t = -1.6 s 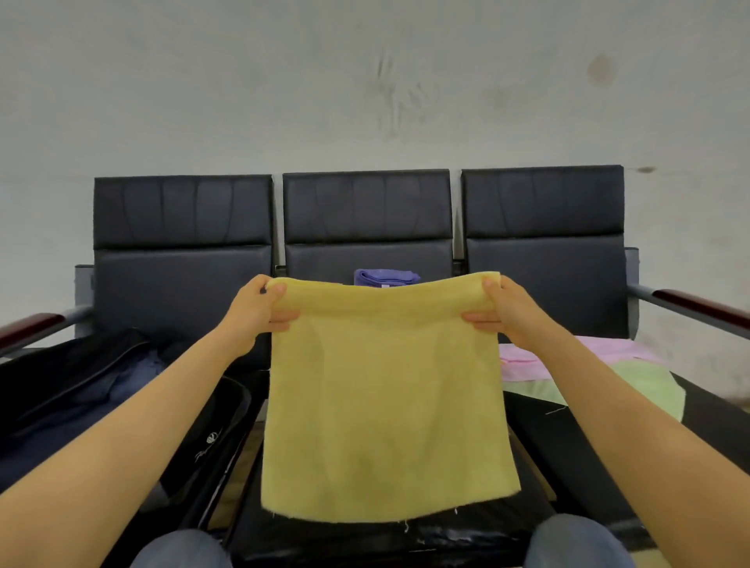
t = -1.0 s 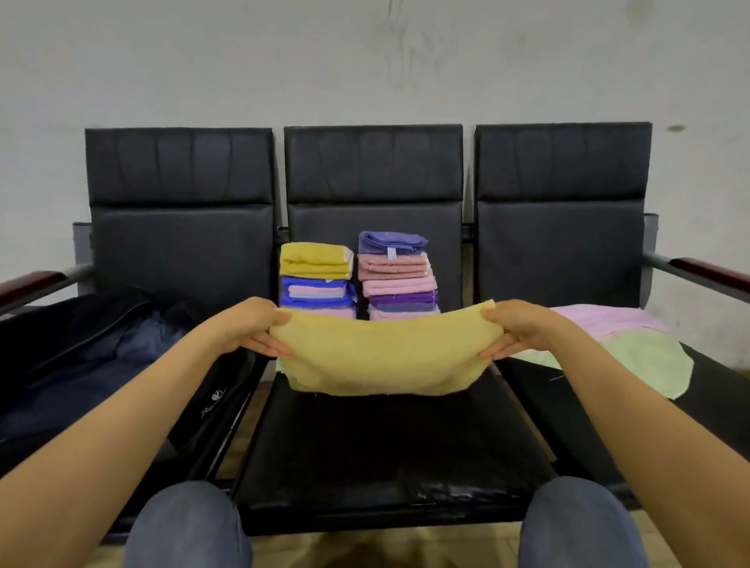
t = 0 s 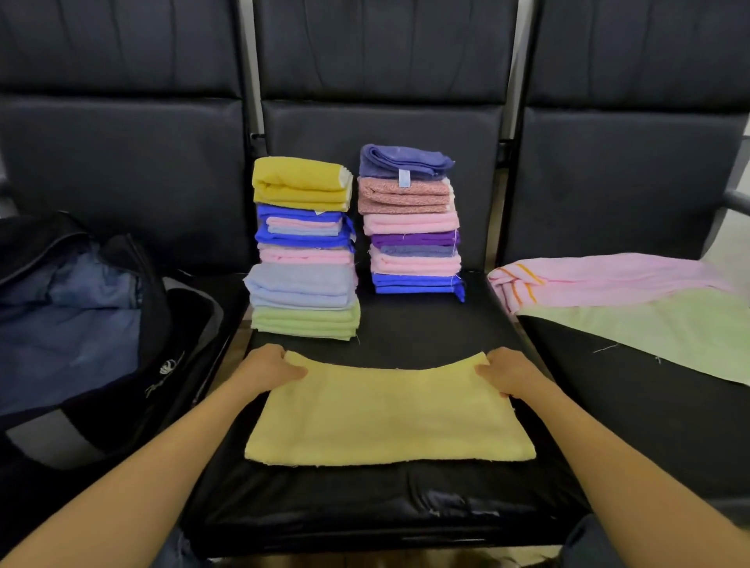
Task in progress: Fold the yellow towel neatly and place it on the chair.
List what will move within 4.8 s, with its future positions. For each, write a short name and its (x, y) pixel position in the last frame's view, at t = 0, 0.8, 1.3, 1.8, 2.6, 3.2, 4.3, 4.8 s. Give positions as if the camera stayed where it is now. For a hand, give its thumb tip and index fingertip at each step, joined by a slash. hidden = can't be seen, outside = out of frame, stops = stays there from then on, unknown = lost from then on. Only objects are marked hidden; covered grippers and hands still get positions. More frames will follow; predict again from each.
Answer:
pale yellow towel: (389, 415) (388, 402) (425, 414) (439, 401) (419, 365) (388, 361) (377, 322) (308, 275)
left hand: (306, 369)/(286, 365) (322, 361)/(331, 342) (451, 373)/(450, 347) (420, 355)/(411, 337) (421, 341)/(423, 335) (362, 353)/(360, 316) (344, 312)/(339, 304) (268, 258)/(264, 265)
right hand: (479, 364)/(488, 367) (444, 371)/(443, 385) (468, 349)/(449, 386) (465, 383)/(459, 379) (454, 330)/(445, 360) (422, 361)/(414, 319) (409, 308)/(414, 308) (331, 263)/(351, 253)

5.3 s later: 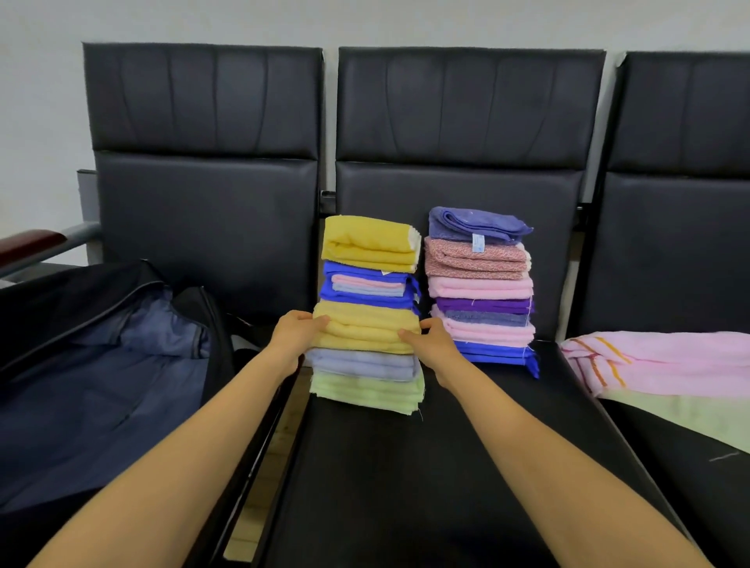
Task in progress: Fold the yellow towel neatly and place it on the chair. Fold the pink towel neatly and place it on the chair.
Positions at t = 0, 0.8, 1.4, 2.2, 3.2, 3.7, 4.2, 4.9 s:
pink towel with red and orange stripes: (668, 362) (668, 362) (668, 362) (710, 371) (730, 388) (675, 359) (482, 437) (453, 467)
left hand: (327, 314)/(318, 315) (602, 402)/(607, 392) (633, 397)/(637, 381) (667, 365)/(661, 366) (731, 378)/outside (695, 303)/(712, 302) (494, 374)/(502, 382) (449, 495)/(441, 496)
right hand: (400, 329)/(416, 322) (651, 400)/(653, 395) (682, 401)/(674, 377) (692, 380)/(698, 357) outside unknown

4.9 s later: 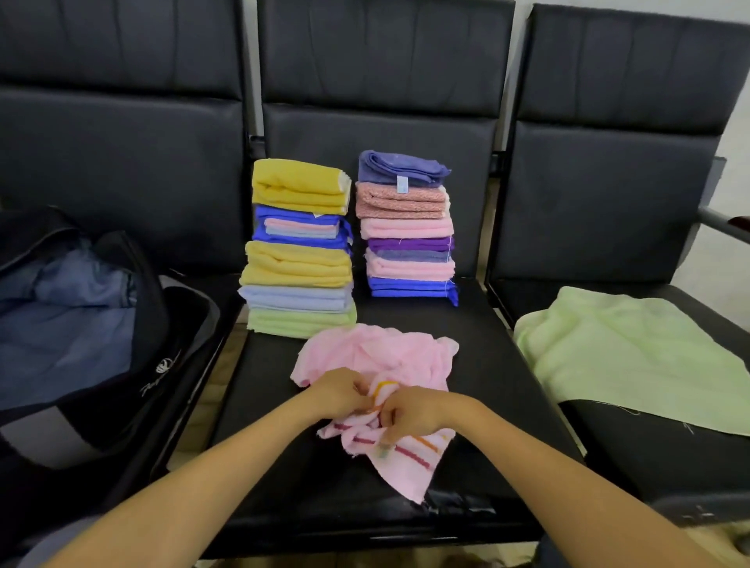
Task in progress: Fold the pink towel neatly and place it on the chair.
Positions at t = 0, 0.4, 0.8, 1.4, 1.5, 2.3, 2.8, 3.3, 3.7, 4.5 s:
pink towel with red and orange stripes: (384, 386) (388, 363) (383, 395) (398, 388) (398, 393) (399, 391) (402, 381) (390, 383) (402, 379) (404, 385)
left hand: (374, 398)/(368, 402) (322, 310)/(319, 314) (365, 361)/(361, 352) (391, 353)/(388, 346) (399, 361)/(397, 342) (401, 395)/(408, 363) (371, 358)/(375, 347) (371, 400)/(366, 379) (375, 348)/(378, 340) (367, 368)/(375, 347)
right hand: (377, 442)/(393, 437) (438, 341)/(431, 344) (408, 387)/(411, 383) (405, 394)/(397, 366) (400, 396)/(402, 389) (418, 389)/(423, 385) (418, 383)/(404, 347) (434, 352)/(421, 351) (424, 404)/(404, 359) (430, 383)/(413, 340)

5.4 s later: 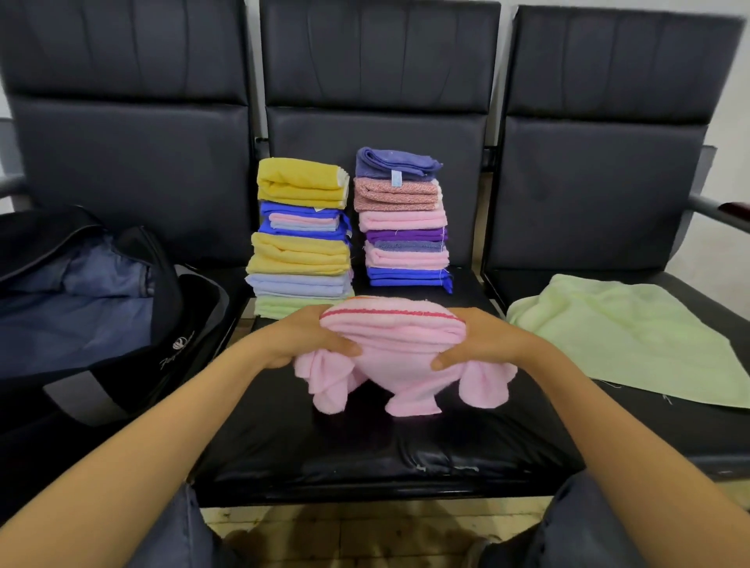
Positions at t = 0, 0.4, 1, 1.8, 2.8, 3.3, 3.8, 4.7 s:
pink towel with red and orange stripes: (401, 351) (406, 326) (397, 327) (388, 394) stops
left hand: (360, 355)/(367, 322) (326, 303)/(332, 282) (317, 350)/(325, 332) (344, 401)/(337, 393) (317, 357)/(308, 367) (309, 369)/(309, 362) (305, 334)/(300, 333) (296, 341)/(280, 348)
right hand: (432, 365)/(419, 328) (479, 301)/(463, 268) (473, 342)/(466, 319) (443, 399)/(432, 393) (439, 372)/(438, 374) (440, 355)/(446, 364) (448, 327)/(448, 331) (469, 366)/(468, 353)

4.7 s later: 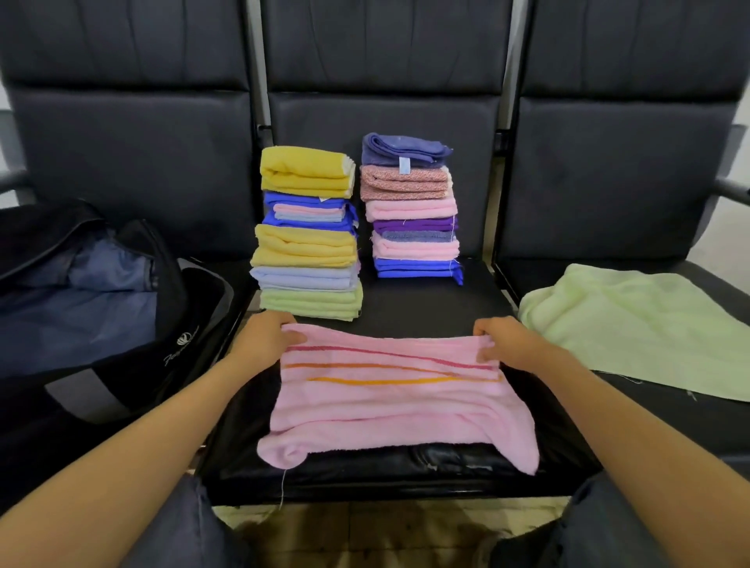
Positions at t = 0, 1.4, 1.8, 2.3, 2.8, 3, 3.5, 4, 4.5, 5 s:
pink towel with red and orange stripes: (396, 395) (404, 308) (397, 296) (392, 396) (388, 382) (386, 382) (390, 378) (438, 378) (448, 376) (448, 373)
left hand: (302, 336)/(287, 343) (251, 151)/(263, 160) (267, 241)/(271, 249) (300, 342)/(283, 351) (302, 347)/(282, 347) (306, 363)/(284, 356) (317, 364)/(329, 342) (449, 351)/(452, 324) (432, 339)/(438, 324) (419, 362)/(401, 365)
right hand: (482, 361)/(481, 348) (568, 164)/(548, 172) (539, 237)/(528, 247) (494, 355)/(508, 362) (480, 358)/(491, 338) (461, 350)/(464, 343) (452, 367)/(442, 361) (468, 349)/(461, 352) (465, 355)/(476, 353) (491, 378)/(488, 362)

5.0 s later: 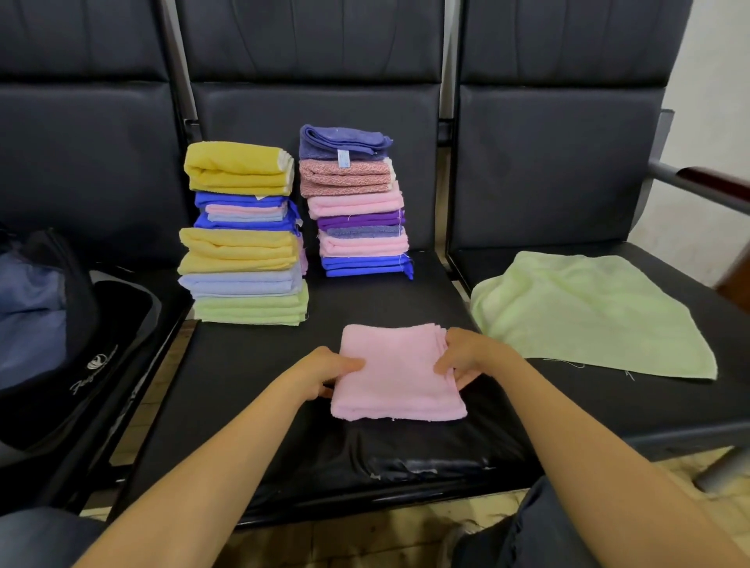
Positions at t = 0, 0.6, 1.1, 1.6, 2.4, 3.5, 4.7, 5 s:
pink towel with red and orange stripes: (397, 372) (376, 322) (343, 348) (332, 339) (320, 305) (232, 184) (223, 215) (223, 215)
left hand: (366, 364)/(350, 368) (385, 286)/(377, 287) (304, 317)/(302, 296) (305, 358)/(298, 299) (279, 296)/(275, 286) (195, 172)/(195, 187) (232, 219)/(228, 212) (373, 266)/(372, 257)
right hand: (439, 375)/(438, 357) (409, 298)/(387, 333) (378, 318)/(372, 290) (363, 350)/(358, 305) (355, 299)/(361, 280) (273, 180)/(298, 183) (317, 222)/(313, 217) (421, 254)/(418, 248)

